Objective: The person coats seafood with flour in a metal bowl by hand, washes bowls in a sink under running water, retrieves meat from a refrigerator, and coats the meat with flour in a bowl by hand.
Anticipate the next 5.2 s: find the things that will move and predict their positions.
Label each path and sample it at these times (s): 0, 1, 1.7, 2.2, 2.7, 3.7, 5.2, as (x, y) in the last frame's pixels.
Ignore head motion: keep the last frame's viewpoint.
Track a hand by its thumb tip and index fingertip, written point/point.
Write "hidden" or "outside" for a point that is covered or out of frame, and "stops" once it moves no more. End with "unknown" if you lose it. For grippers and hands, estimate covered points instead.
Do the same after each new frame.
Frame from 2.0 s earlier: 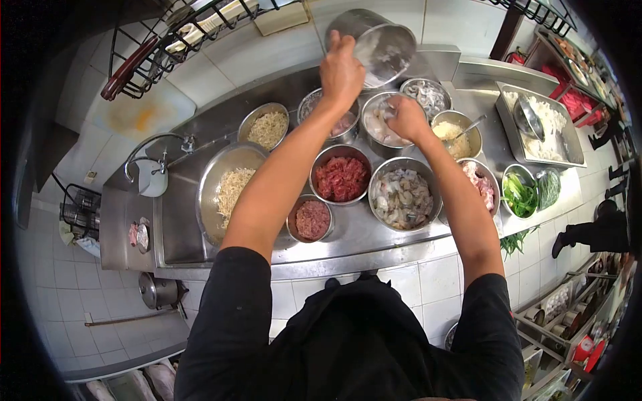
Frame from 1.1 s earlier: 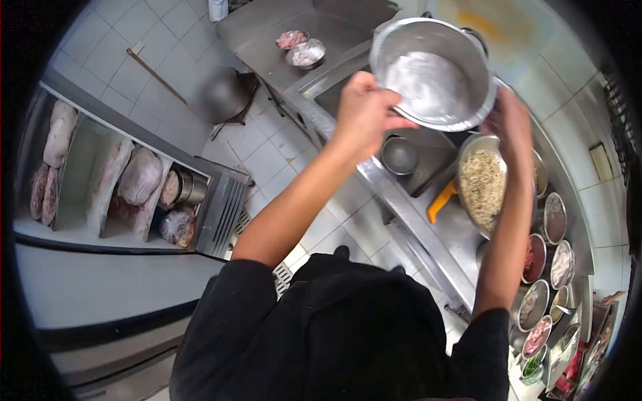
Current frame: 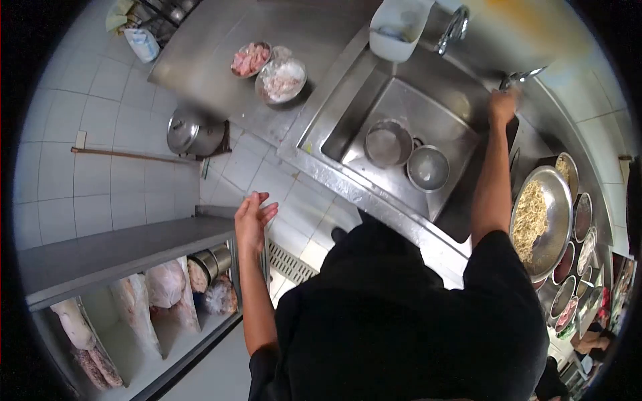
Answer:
small steel bowl of pink raw meat: (251, 59) (251, 59) (251, 59) (249, 60) (218, 103) (86, 375) hidden
left hand: (255, 194)/(265, 195) (295, 332)/(307, 330) (228, 100)/(232, 103) (246, 70)/(247, 69) (217, 116)/(218, 118) (99, 389)/(97, 385) (355, 147)/(355, 145)
right hand: (485, 98)/(502, 99) (436, 145)/(440, 145) (429, 124)/(432, 129) (450, 118)/(448, 115) (456, 130)/(460, 127) (197, 225)/(201, 220) (451, 112)/(453, 110)

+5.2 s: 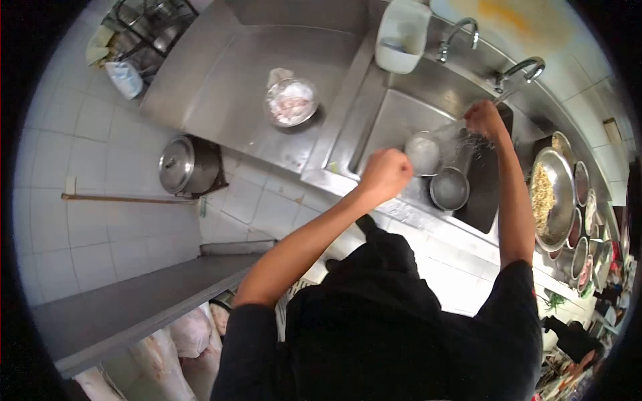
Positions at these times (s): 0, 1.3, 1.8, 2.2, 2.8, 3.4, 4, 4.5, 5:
steel bowl of flour-coated meat: (292, 102) (292, 102) (292, 102) (284, 91) (288, 293) (413, 388) (399, 395) (363, 388) (359, 359)
left hand: (409, 171)/(406, 169) (267, 245)/(263, 246) (286, 303)/(286, 304) (340, 362)/(341, 362) (355, 379)/(354, 371) (426, 386)/(424, 388) (418, 400)/outside (382, 389)/(382, 393) (374, 362)/(373, 368)
right hand: (472, 123)/(473, 121) (492, 75)/(502, 69) (367, 90)/(367, 86) (299, 83)/(301, 88) (298, 271)/(288, 271) (398, 392)/(385, 388) outside (378, 394)/(342, 395) (354, 355)/(337, 355)

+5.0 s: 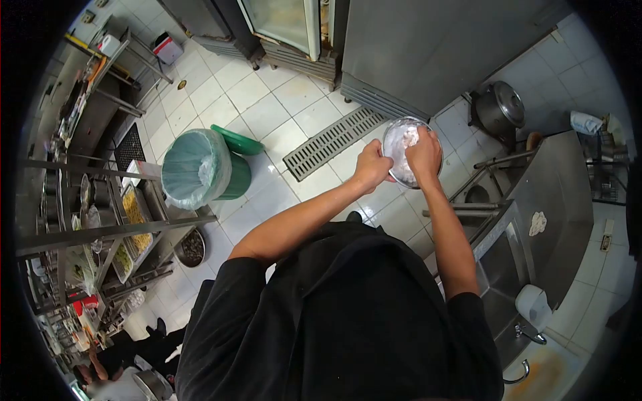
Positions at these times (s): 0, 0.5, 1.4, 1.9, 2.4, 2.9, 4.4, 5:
steel bowl of flour-coated meat: (411, 152) (418, 140) (467, 189) (518, 254) (506, 310) (504, 314) (485, 316) (493, 315)
left hand: (392, 162)/(384, 156) (396, 148)/(391, 141) (443, 187)/(442, 179) (504, 246)/(505, 240) (494, 296)/(498, 294) (492, 298)/(496, 297) (486, 291)/(490, 292) (490, 293)/(494, 294)
right hand: (405, 148)/(415, 134) (396, 142)/(411, 122) (454, 179)/(466, 170) (521, 260)/(526, 265) (501, 299)/(509, 304) (491, 303)/(493, 313) (483, 299)/(483, 310) (489, 295)/(489, 308)

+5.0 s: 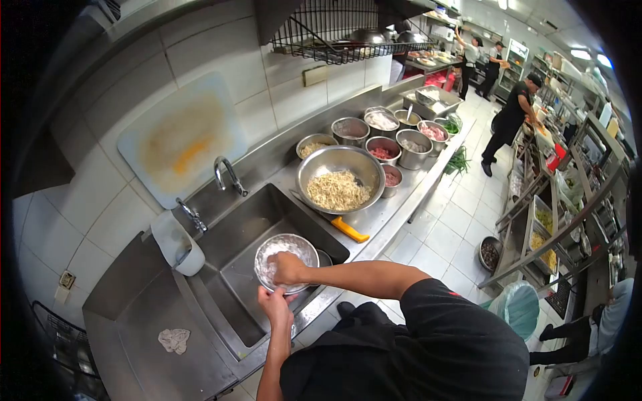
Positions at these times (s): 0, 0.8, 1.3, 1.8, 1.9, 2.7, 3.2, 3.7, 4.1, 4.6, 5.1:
steel bowl of flour-coated meat: (286, 264) (271, 264) (287, 260) (289, 264) (287, 260) (335, 264) (439, 224) (486, 208) (487, 191) (517, 177) (514, 144)
left hand: (282, 287)/(275, 285) (273, 288)/(266, 286) (284, 286)/(275, 282) (287, 289)/(279, 288) (284, 286)/(275, 284) (325, 289)/(319, 284) (430, 244)/(427, 233) (478, 220)/(474, 218) (478, 198)/(474, 195) (510, 180)/(507, 176) (509, 148)/(507, 145)
right hand: (276, 282)/(269, 266) (278, 281)/(260, 257) (281, 267)/(269, 255) (276, 276)/(269, 260) (278, 274)/(262, 260) (315, 276)/(311, 258) (426, 241)/(425, 213) (484, 219)/(483, 199) (474, 198)/(474, 189) (507, 184)/(509, 178) (510, 155)/(507, 145)

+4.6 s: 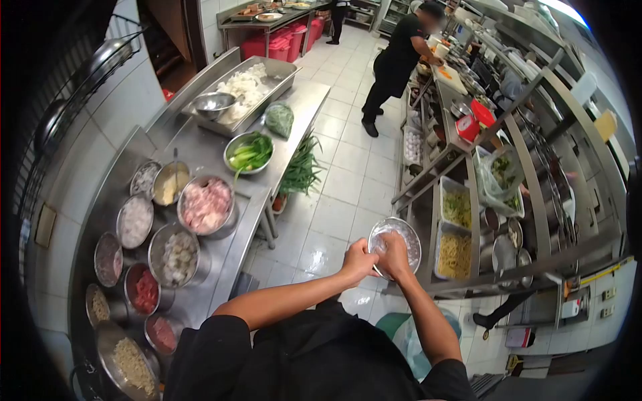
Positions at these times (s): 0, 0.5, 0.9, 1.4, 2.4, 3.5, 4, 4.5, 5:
steel bowl of flour-coated meat: (394, 248) (395, 144) (388, 96) (394, 67) (349, 31) (364, 23) (378, 23) (397, 27) (412, 33)
left hand: (378, 257)/(369, 253) (384, 156)/(378, 153) (379, 104)/(374, 100) (387, 71)/(384, 70) (344, 32)/(342, 32) (357, 22)/(357, 21) (371, 21)/(372, 21) (390, 25)/(391, 24) (406, 31)/(407, 31)
right hand: (376, 250)/(380, 235) (387, 163)/(381, 144) (376, 105)/(376, 97) (387, 76)/(385, 71) (347, 35)/(345, 33) (358, 25)/(359, 24) (372, 25)/(373, 24) (393, 28)/(398, 31) (409, 33)/(413, 37)

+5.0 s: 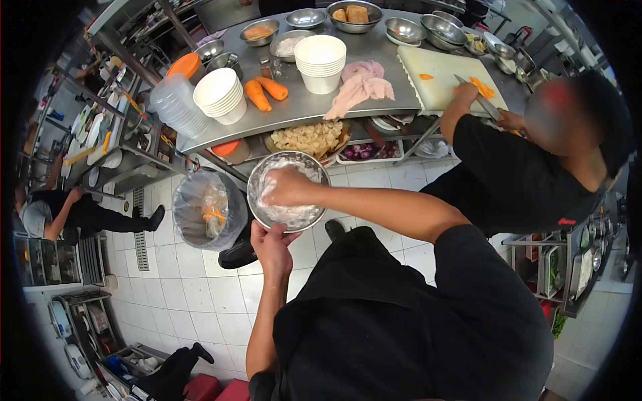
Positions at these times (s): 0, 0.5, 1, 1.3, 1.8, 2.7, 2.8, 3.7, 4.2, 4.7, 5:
steel bowl of flour-coated meat: (288, 191) (249, 159) (243, 155) (248, 161) (242, 161) (234, 164) (236, 162) (229, 159) (218, 161) (206, 158) (214, 156)
left hand: (281, 225)/(275, 218) (243, 189)/(237, 182) (235, 181)/(232, 175) (237, 186)/(234, 177) (229, 186)/(228, 180) (221, 191)/(220, 182) (225, 189)/(224, 179) (217, 189)/(215, 176) (207, 189)/(206, 178) (201, 187)/(198, 178) (208, 185)/(205, 180)
right hand: (271, 204)/(270, 184) (254, 175)/(232, 164) (244, 180)/(226, 167) (242, 175)/(243, 151) (236, 175)/(228, 164) (233, 173)/(232, 145) (231, 174)/(232, 147) (221, 176)/(222, 145) (210, 182)/(202, 151) (215, 171)/(197, 161) (210, 174)/(207, 149)

